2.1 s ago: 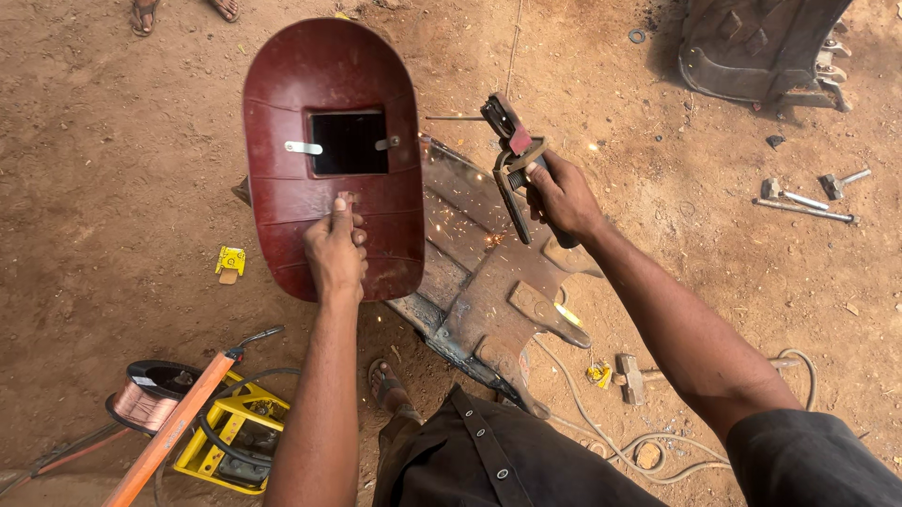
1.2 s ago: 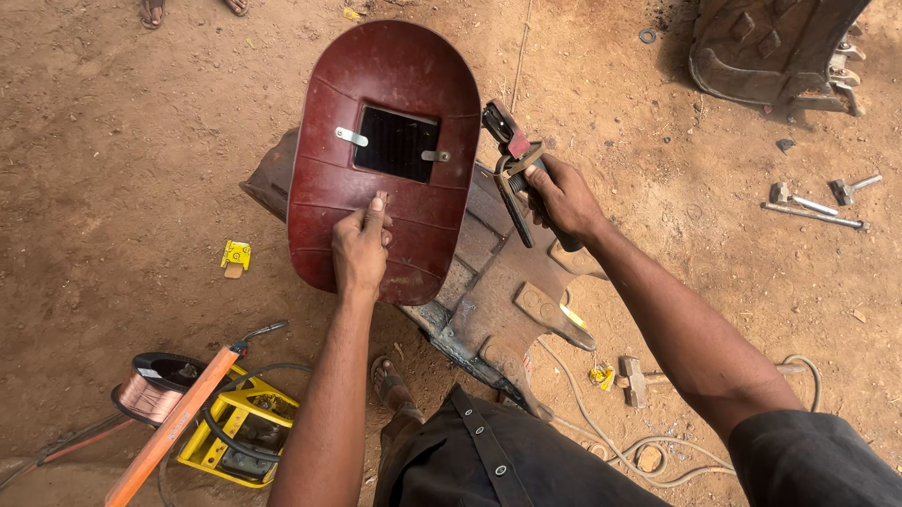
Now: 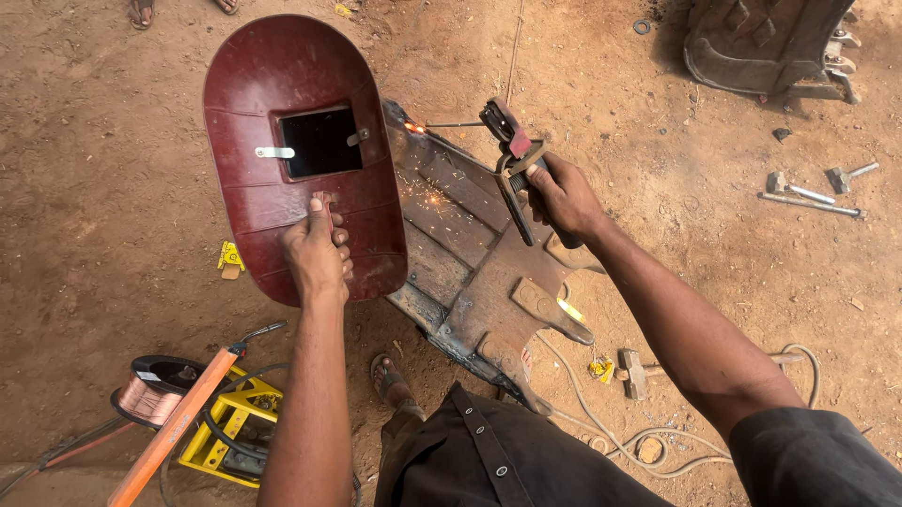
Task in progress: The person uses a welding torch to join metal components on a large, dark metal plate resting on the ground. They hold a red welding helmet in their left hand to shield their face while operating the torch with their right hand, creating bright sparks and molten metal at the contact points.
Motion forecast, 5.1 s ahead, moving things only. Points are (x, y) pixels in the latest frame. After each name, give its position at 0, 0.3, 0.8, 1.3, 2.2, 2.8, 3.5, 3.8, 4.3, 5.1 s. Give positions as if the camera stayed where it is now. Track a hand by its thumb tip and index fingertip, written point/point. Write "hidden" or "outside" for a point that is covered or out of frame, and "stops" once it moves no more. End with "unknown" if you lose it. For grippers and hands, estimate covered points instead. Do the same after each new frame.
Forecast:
red welding face shield: (306, 161) (362, 160) (391, 165) (306, 168) (369, 163) (351, 163) (341, 162) (380, 167) (379, 166) (305, 163)
black welding electrode holder with rod: (528, 168) (524, 170) (525, 172) (532, 169) (528, 175) (538, 167) (517, 175) (510, 177) (515, 177) (500, 190)
left hand: (315, 196)/(340, 211) (361, 197)/(379, 212) (386, 200)/(399, 204) (313, 202)/(340, 226) (367, 199)/(383, 219) (352, 199)/(370, 226) (345, 200)/(363, 228) (374, 200)/(392, 227) (375, 199)/(393, 208) (313, 196)/(340, 218)
right hand: (529, 165)/(524, 177) (523, 165)/(521, 178) (523, 168)/(520, 171) (534, 164)/(529, 174) (528, 170)/(523, 175) (539, 165)/(529, 171) (517, 174)/(513, 175) (509, 177)/(509, 177) (516, 176)/(517, 185) (498, 201)/(512, 196)

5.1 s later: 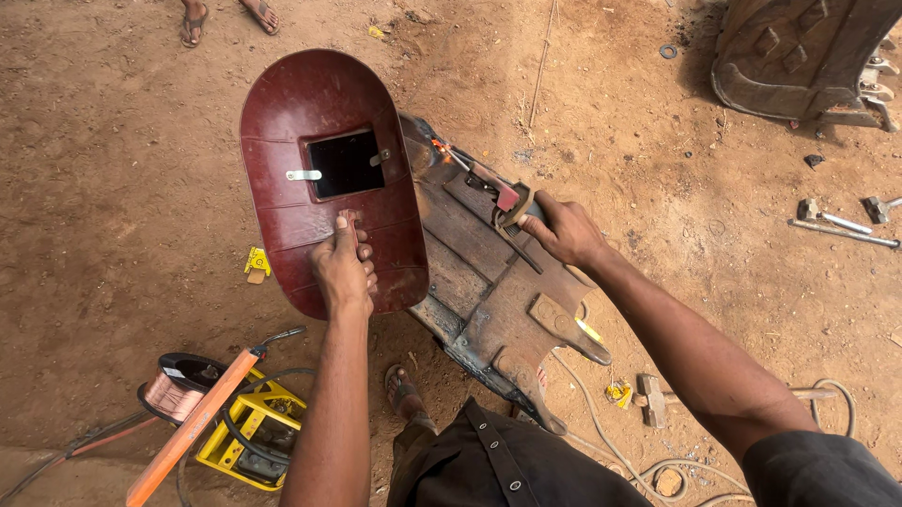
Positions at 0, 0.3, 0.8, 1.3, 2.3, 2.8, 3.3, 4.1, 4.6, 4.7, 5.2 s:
red welding face shield: (334, 183) (358, 181) (403, 182) (346, 176) (341, 183) (391, 190) (396, 193) (354, 185) (397, 198) (404, 199) (392, 197)
black welding electrode holder with rod: (519, 210) (511, 214) (514, 217) (518, 219) (510, 216) (520, 209) (535, 197) (534, 196) (532, 199) (538, 200) (558, 191)
left hand: (340, 214)/(364, 235) (362, 214)/(380, 241) (397, 215)/(411, 217) (352, 212)/(374, 234) (346, 218)/(368, 239) (385, 218)/(404, 234) (389, 219)/(407, 234) (356, 217)/(374, 243) (394, 223)/(409, 237) (398, 224)/(411, 229) (386, 218)/(404, 230)
right hand: (517, 221)/(531, 216) (510, 228)/(525, 221) (513, 224)/(529, 220) (517, 232)/(531, 215) (510, 231)/(523, 216) (516, 214)/(528, 215) (539, 192)/(531, 201) (537, 193)/(528, 200) (539, 193)/(527, 202) (545, 193)/(532, 202) (567, 187)/(551, 196)

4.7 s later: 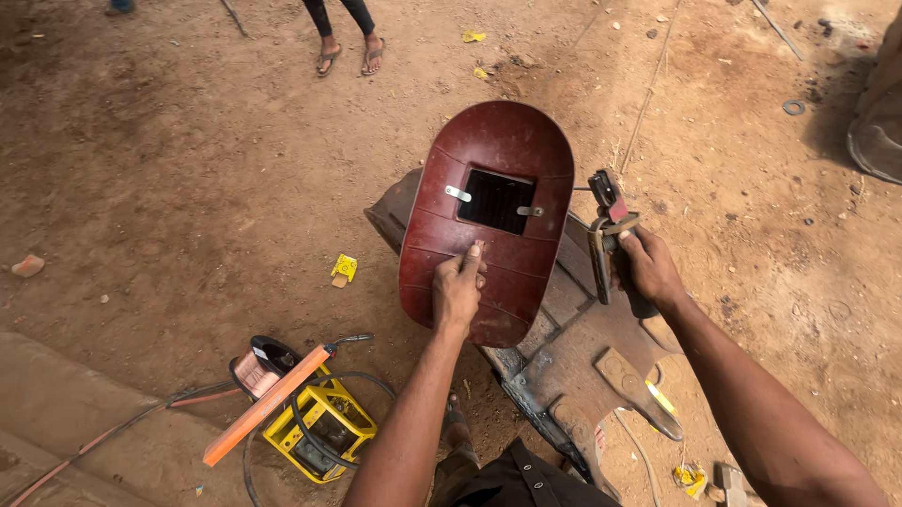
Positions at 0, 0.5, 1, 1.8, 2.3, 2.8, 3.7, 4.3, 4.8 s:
red welding face shield: (486, 224) (475, 220) (421, 214) (448, 210) (491, 221) (487, 219) (433, 209) (485, 218) (477, 218)
black welding electrode holder with rod: (619, 239) (642, 232) (630, 230) (626, 230) (630, 237) (632, 236) (624, 234) stops
left hand: (478, 246)/(489, 253) (467, 240)/(482, 253) (421, 239)/(440, 263) (446, 237)/(460, 262) (482, 239)/(492, 248) (481, 240)/(492, 249) (434, 237)/(450, 262) (476, 243)/(489, 261) (469, 245)/(482, 266)
right hand: (627, 232)/(612, 241) (652, 229)/(633, 237) (638, 225)/(621, 236) (633, 222)/(616, 236) (636, 229)/(624, 244) (641, 230)/(626, 239) (633, 226)/(615, 239) stops

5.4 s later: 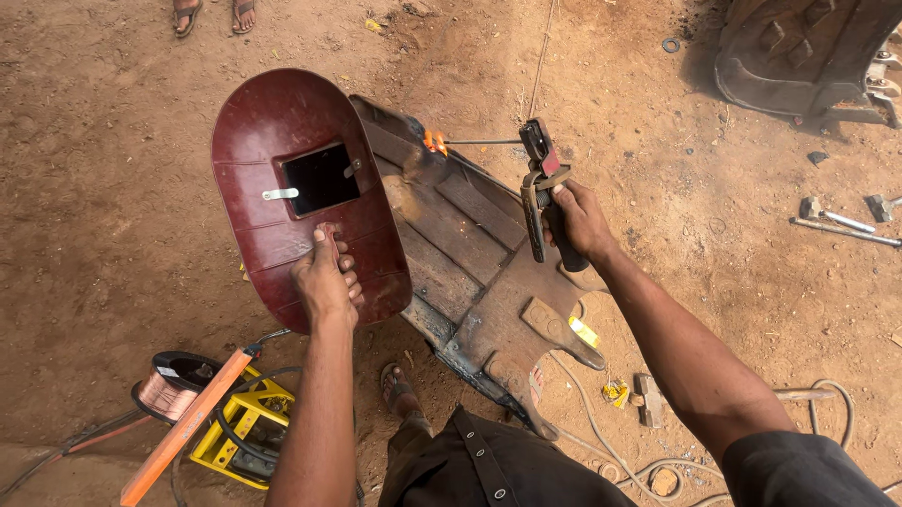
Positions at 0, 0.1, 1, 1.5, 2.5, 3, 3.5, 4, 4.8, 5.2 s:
red welding face shield: (310, 199) (317, 197) (362, 184) (397, 191) (319, 190) (371, 191) (432, 179) (418, 185) (333, 186) (390, 188)
black welding electrode holder with rod: (552, 192) (552, 192) (518, 186) (517, 187) (527, 184) (519, 185) (550, 178) (557, 174) (534, 178) (527, 181)
left hand: (316, 228)/(342, 249) (320, 228)/(346, 249) (364, 219)/(382, 245) (390, 223)/(406, 251) (325, 223)/(353, 245) (370, 221)/(387, 247) (416, 206)/(428, 234) (405, 208)/(417, 234) (341, 216)/(361, 239) (384, 215)/(400, 237)
right hand: (558, 186)/(543, 197) (556, 186)/(542, 198) (518, 181)/(516, 196) (518, 181)/(514, 196) (532, 176)/(519, 190) (525, 177)/(515, 192) (558, 168)/(542, 183) (572, 155)/(550, 162) (541, 167)/(525, 187) (529, 172)/(520, 192)

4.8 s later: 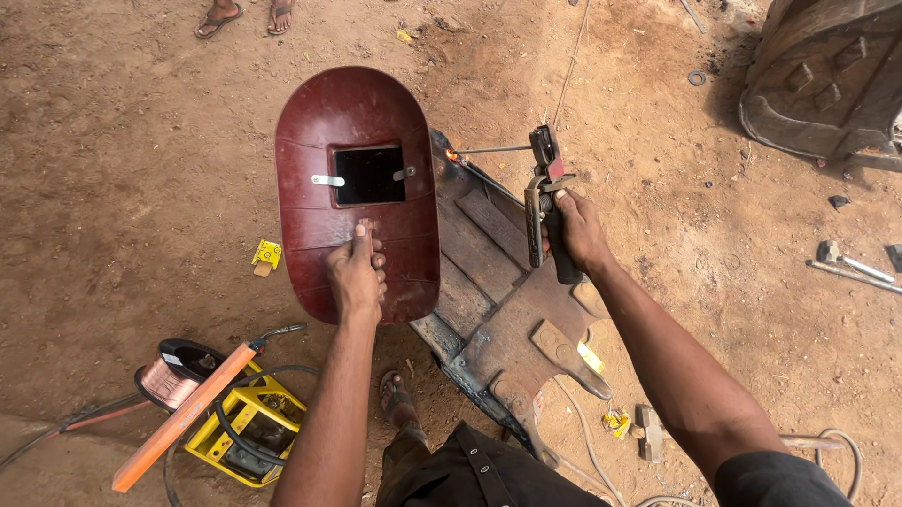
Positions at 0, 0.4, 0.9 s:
red welding face shield: (357, 194) (411, 200) (418, 200)
left hand: (361, 224)/(379, 248) (404, 226)/(417, 248) (410, 228)/(422, 255)

